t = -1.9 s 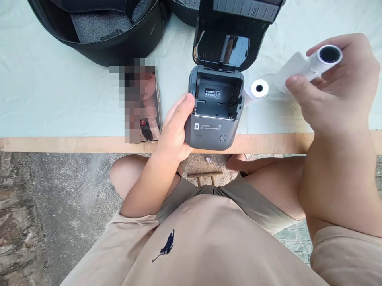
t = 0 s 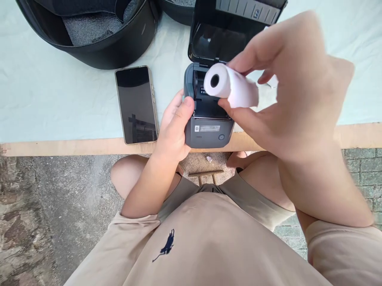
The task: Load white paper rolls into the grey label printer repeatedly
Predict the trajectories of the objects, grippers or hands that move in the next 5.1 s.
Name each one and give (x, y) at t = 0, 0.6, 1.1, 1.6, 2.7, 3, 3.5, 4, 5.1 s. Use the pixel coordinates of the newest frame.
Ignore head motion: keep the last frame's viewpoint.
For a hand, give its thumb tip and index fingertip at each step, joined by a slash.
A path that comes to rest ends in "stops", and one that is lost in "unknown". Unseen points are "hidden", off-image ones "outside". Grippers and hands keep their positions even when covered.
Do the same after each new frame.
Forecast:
grey label printer: (209, 105) (208, 104) (202, 101) (205, 101) (212, 105) (214, 107) (214, 111) (214, 109) (219, 110)
white paper roll with small core: (230, 86) (209, 100) (203, 105) (208, 107) (214, 115) (214, 137) (210, 146) (212, 142) (219, 114)
left hand: (184, 89)/(206, 86) (180, 89)/(202, 87) (198, 109)/(195, 89) (204, 116)/(190, 80) (210, 130)/(201, 90) (210, 133)/(204, 95) (197, 115)/(208, 95) (169, 88)/(208, 91) (194, 97)/(209, 103)
right hand: (235, 98)/(232, 73) (219, 104)/(218, 112) (222, 116)/(225, 84) (212, 127)/(227, 68) unknown

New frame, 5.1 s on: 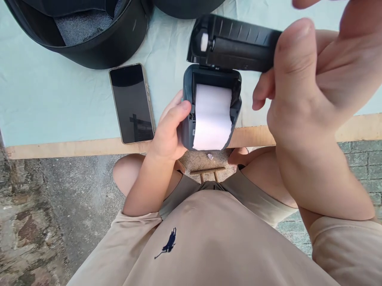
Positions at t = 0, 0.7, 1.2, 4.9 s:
grey label printer: (211, 105) (211, 107) (200, 103) (200, 102)
white paper roll with small core: (213, 110) (216, 115) (279, 64) (240, 85)
thin white paper roll with wide black core: (281, 51) (281, 51) hidden (285, 61)
left hand: (186, 93)/(203, 99) (195, 101)/(207, 90) (169, 93)/(192, 100) (159, 87)/(191, 95)
right hand: (283, 20)/outside (223, 113)/(215, 96) (286, 55)/(279, 55) (285, 75)/(275, 42)

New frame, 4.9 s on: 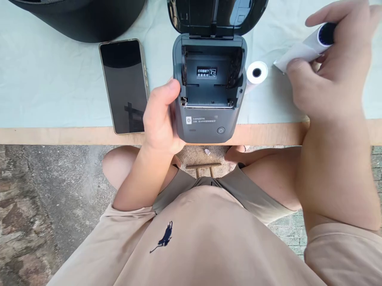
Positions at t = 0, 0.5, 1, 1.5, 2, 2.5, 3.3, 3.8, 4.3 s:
grey label printer: (209, 89) (208, 88) (213, 92) (215, 93) (210, 90) (210, 87) (220, 90) (228, 100) (223, 102)
thin white paper roll with wide black core: (307, 49) (335, 37) (237, 63) (220, 79) (211, 93) (210, 96) (215, 127) (212, 142) (209, 142)
left hand: (160, 65)/(200, 78) (155, 64)/(202, 77) (186, 75)/(204, 71) (190, 78)/(204, 78) (207, 101)/(205, 74) (208, 99)/(198, 62) (213, 114)/(207, 72) (209, 95)/(229, 76) (194, 82)/(216, 74)
right hand: (303, 67)/(299, 25) (348, 25)/(329, 8) (244, 78)/(247, 64) (232, 87)/(227, 93) (223, 128)/(216, 118) (233, 120)/(239, 108) (240, 129)/(266, 59) (231, 136)/(255, 62) (244, 133)/(273, 48)

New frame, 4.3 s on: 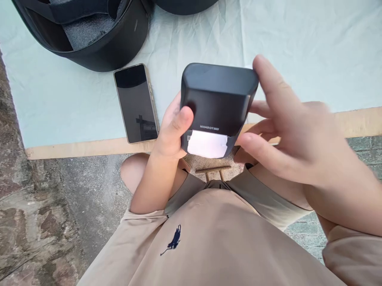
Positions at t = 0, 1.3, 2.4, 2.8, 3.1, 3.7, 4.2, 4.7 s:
grey label printer: (215, 108) (211, 100) (207, 101) (205, 100) (205, 99) (202, 99) (201, 99) (210, 98)
white paper roll with small core: (249, 78) (249, 78) (249, 78) (249, 78) (249, 78) (244, 75) (279, 41) (240, 56)
thin white paper roll with wide black core: (207, 144) (210, 106) (340, 10) (298, 44) (301, 47) stops
left hand: (188, 95)/(207, 84) (172, 81)/(209, 72) (164, 81)/(204, 75) (161, 80)/(205, 76) (160, 79)/(203, 74) (162, 80)/(201, 80) (156, 77)/(203, 81) (192, 90)/(200, 77)
right hand: (238, 134)/(253, 57) (256, 56)/(250, 43) outside (277, 70)/(303, 11) (290, 66)/outside (240, 90)/(230, 67) (269, 63)/(278, 12) (233, 81)/(216, 25)

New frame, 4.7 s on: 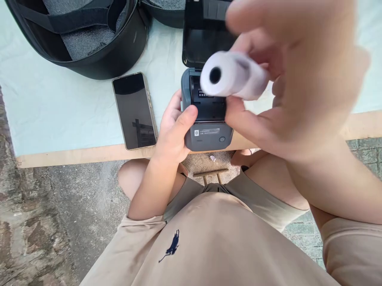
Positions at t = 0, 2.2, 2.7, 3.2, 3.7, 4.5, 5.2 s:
grey label printer: (208, 108) (209, 106) (207, 109) (200, 110) (203, 109) (206, 109) (207, 114)
white paper roll with small core: (234, 75) (210, 118) (209, 139) (200, 144) (204, 140) (206, 115) (212, 120)
left hand: (191, 101)/(198, 88) (215, 139)/(165, 73) (201, 129)/(165, 69) (178, 101)/(193, 74) (159, 94)/(196, 84) (181, 97)/(199, 82) (188, 98)/(205, 83)
right hand: (229, 94)/(212, 49) (238, 72)/(226, 49) (214, 105)/(210, 69) (206, 119)/(202, 74) (218, 103)/(210, 67) (243, 60)/(250, 20) (214, 113)/(214, 106)

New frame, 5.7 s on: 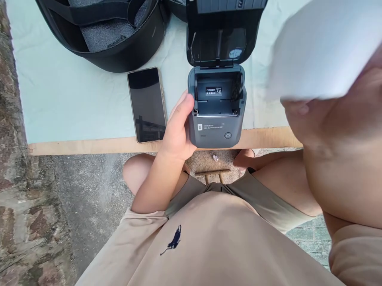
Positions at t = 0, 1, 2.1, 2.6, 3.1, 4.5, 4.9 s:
white paper roll with small core: (319, 52) (249, 97) (249, 97) (249, 97) hidden hidden hidden
thin white paper roll with wide black core: (328, 50) (328, 50) (292, 53) (294, 48) (245, 72) (216, 103) (215, 106)
left hand: (186, 91)/(211, 87) (178, 86)/(213, 83) (177, 87)/(209, 82) (180, 86)/(213, 82) (193, 87)/(212, 75) (214, 119)/(199, 72) (213, 112)/(199, 73)
right hand: (361, 38)/(324, 15) (307, 70)/outside (310, 26)/(283, 19) (283, 58)/(283, 29) (243, 95)/(238, 68) (232, 110)/(233, 84) (229, 115)/(232, 88)

